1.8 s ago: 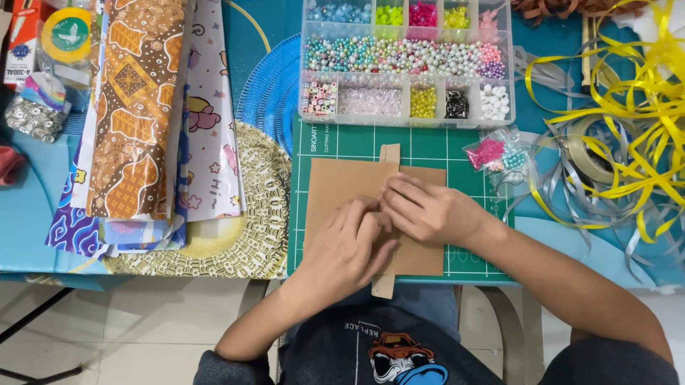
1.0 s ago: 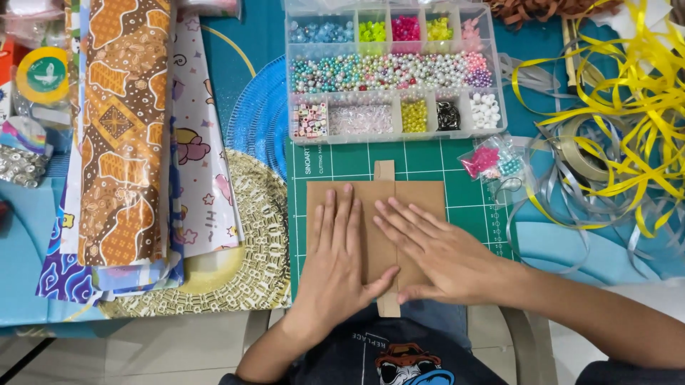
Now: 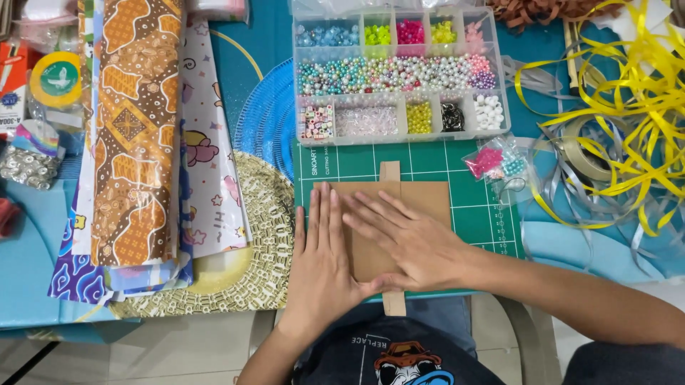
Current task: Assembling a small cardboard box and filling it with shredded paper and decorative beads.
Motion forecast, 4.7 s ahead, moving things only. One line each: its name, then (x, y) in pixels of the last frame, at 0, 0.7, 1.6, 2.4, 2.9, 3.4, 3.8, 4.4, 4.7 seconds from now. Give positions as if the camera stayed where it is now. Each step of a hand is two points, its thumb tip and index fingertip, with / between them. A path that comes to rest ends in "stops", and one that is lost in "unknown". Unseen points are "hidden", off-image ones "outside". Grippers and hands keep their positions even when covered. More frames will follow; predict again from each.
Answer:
small brown cardboard box: (380, 235) (379, 237) (361, 238) (370, 244) (368, 238) (363, 242) (363, 239) (362, 227) (355, 228)
left hand: (400, 282)/(337, 194) (364, 343)/(309, 215) (279, 372)/(262, 357) (447, 247)/(414, 212) (436, 225)/(413, 184) (417, 273)/(402, 239) (404, 286)/(421, 290) (441, 292)/(446, 278) (453, 293)/(457, 251)
right hand: (369, 288)/(344, 216) (471, 232)/(474, 186) (517, 260)/(513, 236) (497, 173)/(484, 177) (517, 171)/(513, 169) (525, 273)/(567, 236) (522, 251)/(557, 232) (468, 314)/(469, 277) (473, 283)/(472, 273)

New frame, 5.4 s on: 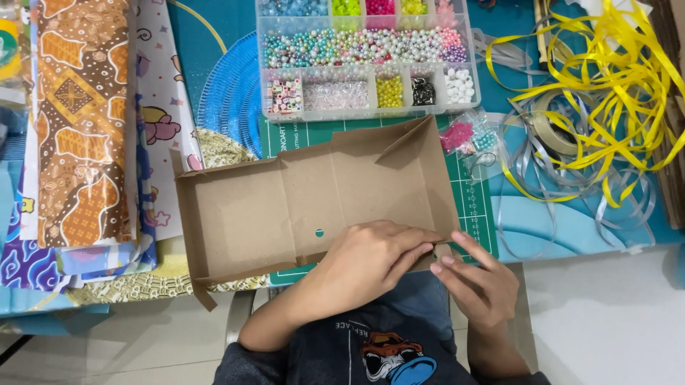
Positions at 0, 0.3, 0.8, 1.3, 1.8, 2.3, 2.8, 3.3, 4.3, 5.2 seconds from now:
small brown cardboard box: (316, 203) (318, 204) (321, 204) (320, 206) (321, 203) (319, 205) (348, 198) (349, 196) (347, 191) (341, 201)
left hand: (428, 249)/(439, 240) (428, 246)/(440, 240) (432, 251)/(450, 238) (432, 250)/(431, 248) (324, 287)/(305, 249) (310, 261)/(301, 263) (366, 258)/(359, 246) (357, 260)/(362, 243) (291, 296)/(268, 243) (249, 285)/(245, 279)
right hand: (440, 265)/(432, 264) (440, 258)/(435, 267) (438, 259)/(436, 265) (441, 260)/(443, 239) (443, 240)/(436, 239) (378, 259)/(374, 258) (374, 267)/(380, 270) (372, 257)/(378, 260) (364, 253)/(367, 249) (259, 271)/(260, 272)

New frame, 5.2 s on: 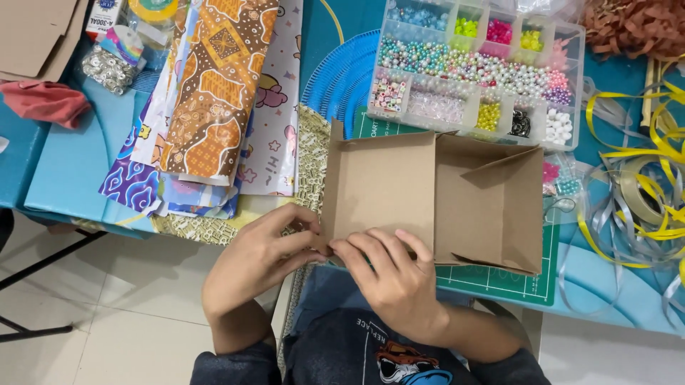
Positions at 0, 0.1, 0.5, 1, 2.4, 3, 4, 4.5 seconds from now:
small brown cardboard box: (433, 201) (438, 201) (440, 197) (436, 189) (441, 189) (440, 188) (446, 195) (465, 183)
left hand: (323, 255)/(320, 249) (322, 257)/(324, 249) (322, 256)/(321, 255) (338, 253)/(337, 251) (351, 264)/(357, 258) (347, 274)/(345, 249) (348, 272)/(304, 184) (379, 271)/(317, 158)
right hand: (339, 244)/(340, 246) (342, 250)/(346, 254) (358, 275)/(357, 273) (365, 276)/(369, 279) (359, 266)/(363, 264) (361, 272)/(368, 256) (357, 281)/(362, 259) (572, 165)/(566, 134)

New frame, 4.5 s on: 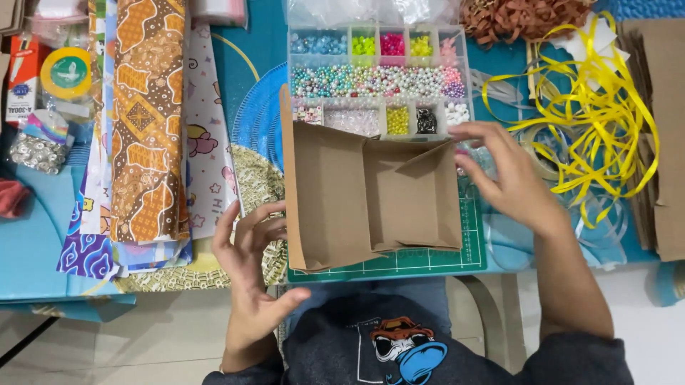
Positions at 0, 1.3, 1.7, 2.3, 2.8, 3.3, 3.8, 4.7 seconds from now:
small brown cardboard box: (371, 195) (396, 177) (408, 186) (407, 189) (403, 185) (406, 186) (402, 191) (401, 190)
left hand: (308, 287)/(237, 205) (448, 331)/(385, 281) (362, 262)/(371, 255) (365, 261)/(368, 263) (378, 250)/(376, 248) (393, 245)/(394, 234) (398, 239)/(397, 236) (387, 240)/(391, 239)
right hand: (461, 156)/(451, 132) (485, 132)/(493, 119) (512, 192)/(524, 171) (429, 231)/(438, 229) (409, 242)/(417, 238) (405, 262)/(410, 254) (402, 259)/(393, 264) (396, 260)/(398, 268)

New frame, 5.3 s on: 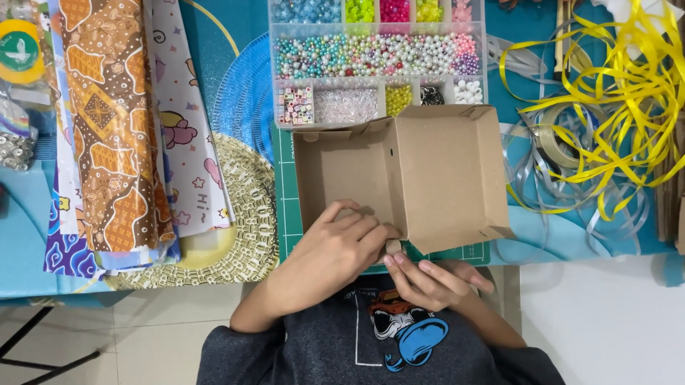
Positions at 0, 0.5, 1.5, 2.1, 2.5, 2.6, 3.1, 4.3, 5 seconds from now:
small brown cardboard box: (400, 182) (401, 184) (401, 186) (396, 185) (391, 186) (389, 187) stops
left hand: (387, 242)/(387, 240) (383, 237)/(389, 237) (380, 238)/(387, 234) (357, 262)/(370, 229) (308, 271)/(309, 240) (306, 257)/(312, 242) (306, 257)/(312, 249) (319, 268)/(319, 250) (340, 275)/(318, 239)
right hand: (406, 261)/(396, 264) (399, 260)/(396, 262) (396, 263)/(405, 244) (391, 247)/(400, 237) (360, 265)/(358, 254) (339, 258)/(332, 249) (324, 262)/(324, 270) (323, 272)/(322, 275) (470, 264)/(471, 265)

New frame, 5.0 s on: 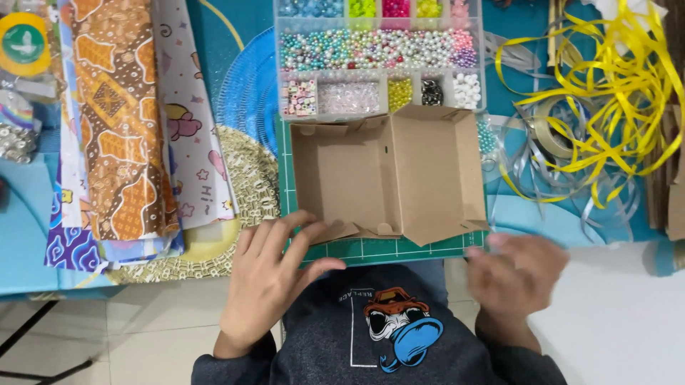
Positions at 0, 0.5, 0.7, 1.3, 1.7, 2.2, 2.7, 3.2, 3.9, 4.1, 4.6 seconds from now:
left hand: (346, 263)/(324, 227) (467, 238)/(468, 237) (465, 245)/(461, 247) (465, 237)/(472, 231) (462, 236)/(471, 234) (479, 240)/(481, 225) (471, 229)/(470, 229) (455, 227)/(468, 228) (454, 226)/(464, 227) (463, 238)/(459, 231) (357, 224)/(379, 204)
right hand: (472, 251)/(473, 251) (481, 224)/(481, 220) (483, 221)/(486, 218) (479, 224)/(481, 224) (477, 230)/(484, 226) (491, 235)/(488, 230) (476, 239)/(475, 234) (476, 223)/(467, 242) (470, 221)/(472, 230) (469, 226)/(478, 218) (475, 220)/(479, 220)

